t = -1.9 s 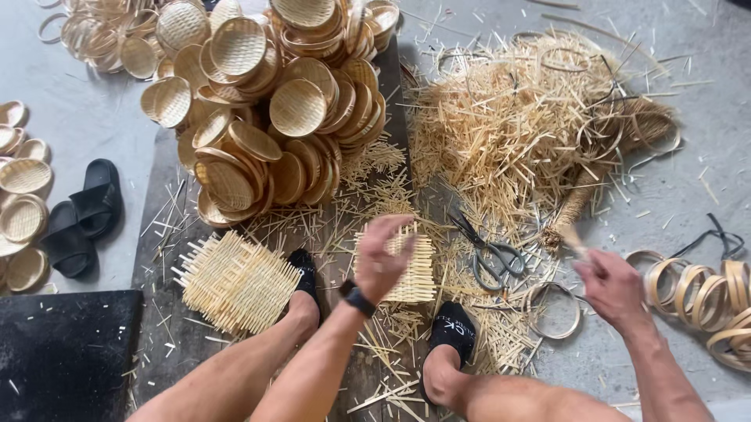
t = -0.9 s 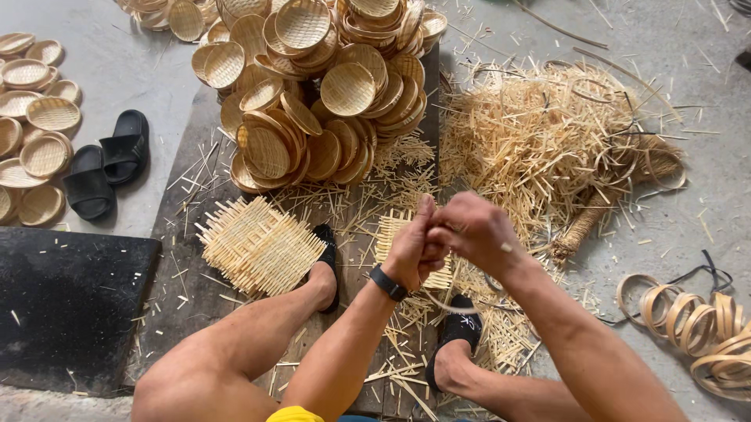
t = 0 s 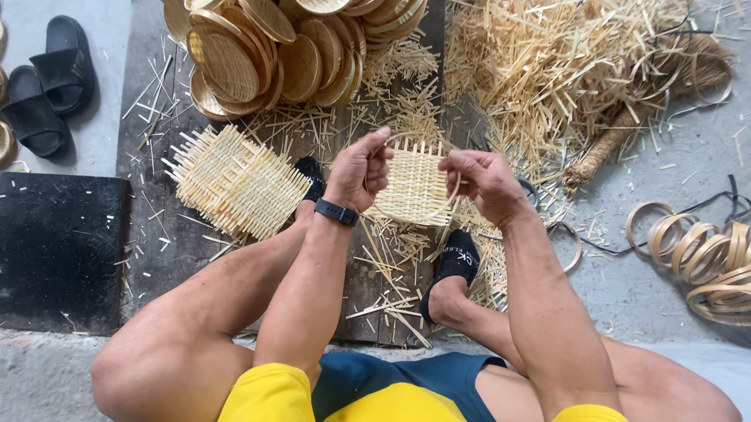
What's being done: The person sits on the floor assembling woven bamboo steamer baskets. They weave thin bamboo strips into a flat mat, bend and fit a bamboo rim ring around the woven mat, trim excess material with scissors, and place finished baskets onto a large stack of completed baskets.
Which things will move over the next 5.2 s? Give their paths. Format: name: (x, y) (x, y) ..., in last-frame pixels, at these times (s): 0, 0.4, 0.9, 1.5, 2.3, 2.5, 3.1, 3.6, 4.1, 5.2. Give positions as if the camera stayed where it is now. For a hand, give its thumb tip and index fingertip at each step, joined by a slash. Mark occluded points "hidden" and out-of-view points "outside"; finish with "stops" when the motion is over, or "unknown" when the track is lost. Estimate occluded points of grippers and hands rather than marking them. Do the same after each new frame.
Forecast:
left hand: (382, 130)/(381, 145) (388, 171)/(383, 164) (379, 178)/(375, 173) (379, 178)/(371, 175) (385, 168)/(379, 166) (382, 170)/(375, 165) (416, 143)/(420, 142) (416, 143)/(417, 146) (421, 140)/(414, 146) (398, 161)/(392, 154)
right hand: (453, 158)/(446, 170) (437, 183)/(439, 176) (435, 179)/(434, 173) (430, 180)/(432, 174) (428, 173)/(429, 170) (429, 169)/(433, 175) (400, 199)/(401, 212) (405, 201)/(399, 211) (429, 157)/(434, 170) (500, 115)/(500, 114)

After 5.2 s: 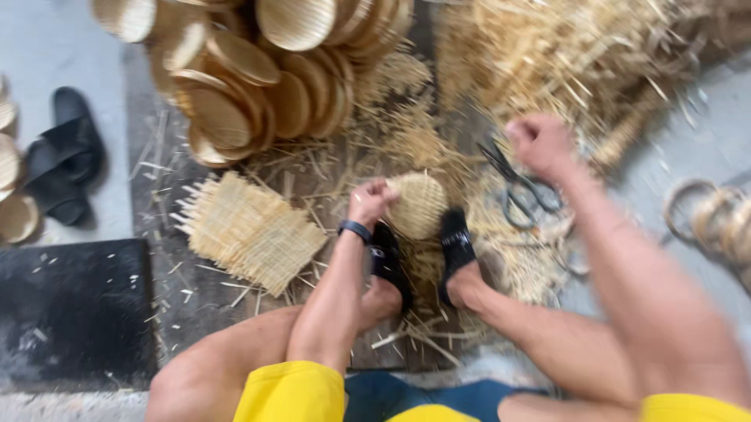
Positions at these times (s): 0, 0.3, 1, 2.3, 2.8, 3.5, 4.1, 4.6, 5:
large grey-handled scissors: (519, 182) (519, 182) (512, 211) (487, 208) (491, 200) (483, 203) (475, 198) stops
round wooden mold with handle: hidden (423, 186) (423, 193) (427, 204) (422, 204) (424, 210) (417, 209) (420, 209) (424, 210)
left hand: (403, 185)/(397, 178) (426, 217)/(438, 206) (432, 220)/(428, 182) (435, 227)/(421, 185) (436, 223)/(412, 186) (410, 228)/(436, 200) (429, 229)/(415, 193) (428, 224)/(412, 185) (424, 223)/(418, 192)
right hand: (504, 124)/(505, 122) (569, 197)/(577, 192) (498, 231)/(514, 232) (503, 208)/(508, 205) (493, 208)/(515, 198) (495, 201)/(502, 198) (486, 211)/(495, 191) (479, 213)/(493, 192) (476, 212)/(495, 192)

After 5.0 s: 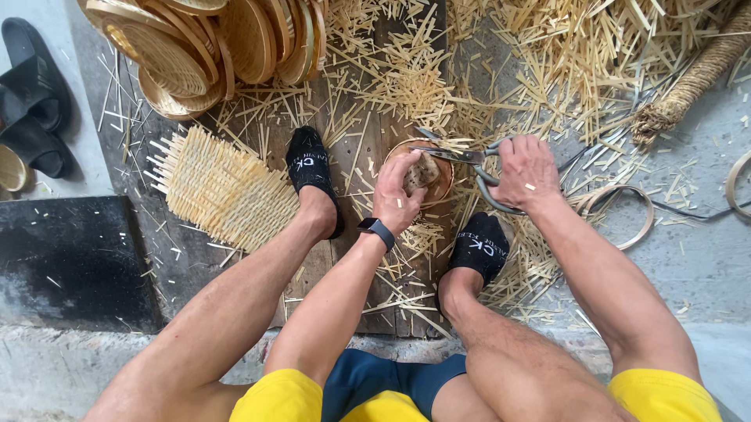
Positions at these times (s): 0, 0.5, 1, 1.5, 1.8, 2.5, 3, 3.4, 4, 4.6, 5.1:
bamboo rim ring: (419, 172) (416, 171) (416, 174) (436, 196) (426, 194) (421, 189) (422, 174) (380, 167) outside stops
woven bamboo mat: (419, 172) (416, 171) (416, 174) (436, 196) (426, 194) (421, 189) (422, 174) (380, 167) outside stops
large grey-handled scissors: (479, 158) (479, 161) (528, 145) (536, 139) stops
round wooden mold with handle: (420, 173) (418, 175) (415, 176) (434, 199) (425, 191) (423, 186) (447, 179) (458, 168) (439, 166) (412, 155) (412, 155)
woven bamboo mat: (227, 189) (227, 189) (227, 189) (227, 189) (227, 189) (227, 189) (227, 189) (227, 189) (227, 189) (207, 173) (220, 178)
left hand: (419, 189)/(413, 153) (400, 190)/(427, 158) (399, 151)/(397, 142) (421, 164)/(421, 158) (400, 199)/(404, 195) (405, 198)/(402, 183) (436, 157)/(435, 148) (379, 117)/(385, 128) (413, 139)/(419, 163) (270, 183)/(240, 134) (264, 187)/(213, 133)
right hand: (485, 176)/(512, 153) (485, 176)/(508, 157) (521, 167)/(540, 143) (452, 172)/(455, 172) (452, 184)/(453, 184) (450, 197)/(447, 201) (431, 190)/(454, 187) (466, 178)/(461, 170) (475, 162)/(443, 161) (430, 171)/(428, 155) (432, 170)/(430, 159)

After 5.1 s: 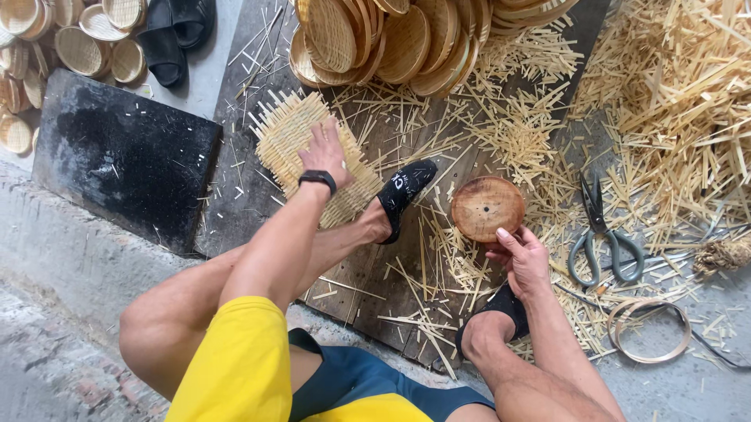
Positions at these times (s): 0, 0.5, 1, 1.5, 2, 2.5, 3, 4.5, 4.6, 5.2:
woven bamboo mat: (317, 158) (329, 168) (483, 227) (484, 219) (480, 219) (464, 225) (488, 228) stops
bamboo rim ring: (649, 331) (649, 331) (649, 331) (649, 331) (649, 331) (648, 358) (744, 413) (515, 315) (504, 309) (506, 196)
left hand: (347, 181)/(327, 119) (320, 154)/(313, 149) (505, 176)/(512, 161) (455, 212)/(450, 202) (458, 213)/(450, 203) (445, 215)/(412, 180) (463, 199)/(451, 167) (515, 184)/(519, 216) (524, 167)/(501, 212) (442, 131)/(458, 154)
right hand: (501, 230)/(500, 219) (512, 229)/(513, 221) (526, 227)/(534, 215) (518, 228)/(528, 223) (514, 223)/(528, 215) (606, 358)/(627, 357) (708, 377)/(704, 368) (513, 246)/(526, 240) (517, 235)/(516, 235) (611, 197)/(559, 209)

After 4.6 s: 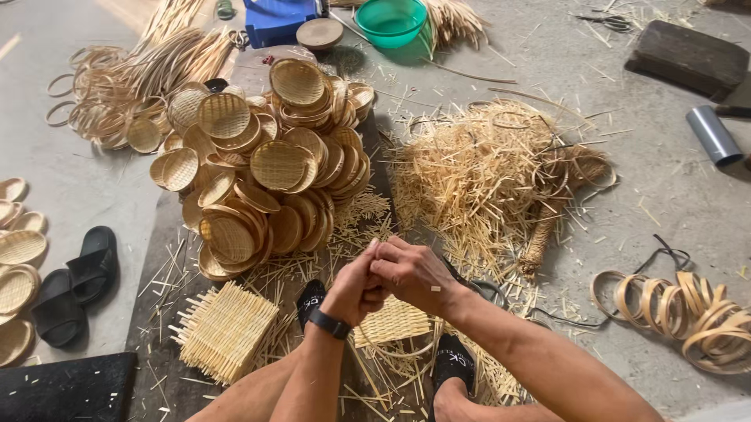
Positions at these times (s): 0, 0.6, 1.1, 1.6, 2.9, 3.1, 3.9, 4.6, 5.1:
bamboo rim ring: (397, 314) (364, 256) (387, 287) (390, 294) (387, 312) (387, 310) (392, 317) (392, 323) (386, 326)
left hand: (366, 241)/(368, 268) (318, 243)/(332, 251) (357, 251)/(354, 268) (364, 280)/(362, 280) (363, 301)/(359, 297) (364, 302)/(360, 297) (385, 287)/(385, 277) (384, 281)/(386, 281) (386, 286)/(385, 295)
right hand: (379, 271)/(378, 271) (408, 234)/(393, 252) (399, 247)/(420, 270) (413, 282)/(415, 279) (405, 296)/(405, 291) (405, 296)/(407, 291) (383, 330)/(385, 348) (380, 341)/(384, 357) (390, 301)/(397, 307)

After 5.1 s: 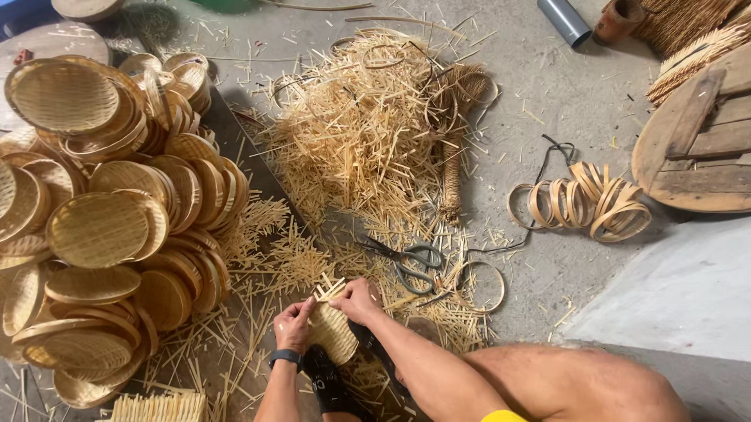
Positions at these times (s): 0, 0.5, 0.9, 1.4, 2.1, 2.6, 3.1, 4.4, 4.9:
large grey-handled scissors: (402, 259) (402, 259) (402, 259) (402, 259) (399, 265) (380, 290) (382, 275) (376, 275) (373, 276)
woven bamboo mat: (332, 326) (332, 326) (328, 328) (329, 324) (327, 299) (329, 302) stops
bamboo rim ring: (332, 329) (331, 329) (328, 330) (327, 323) (324, 302) (331, 305) stops
left hand: (315, 291)/(317, 298) (302, 296)/(298, 299) (302, 301)/(298, 304) (344, 342)/(342, 329) (342, 318)/(321, 296) (356, 305)/(325, 292) (352, 318)/(332, 293) (339, 327)/(325, 296) (346, 319)/(332, 295)
right hand: (326, 302)/(335, 305) (325, 299)/(337, 302) (320, 295)/(337, 301) (417, 241)/(426, 237) (408, 292)/(413, 281) (391, 301)/(406, 285) (391, 271)/(402, 267) (393, 269)/(398, 266) (386, 274)/(394, 262)

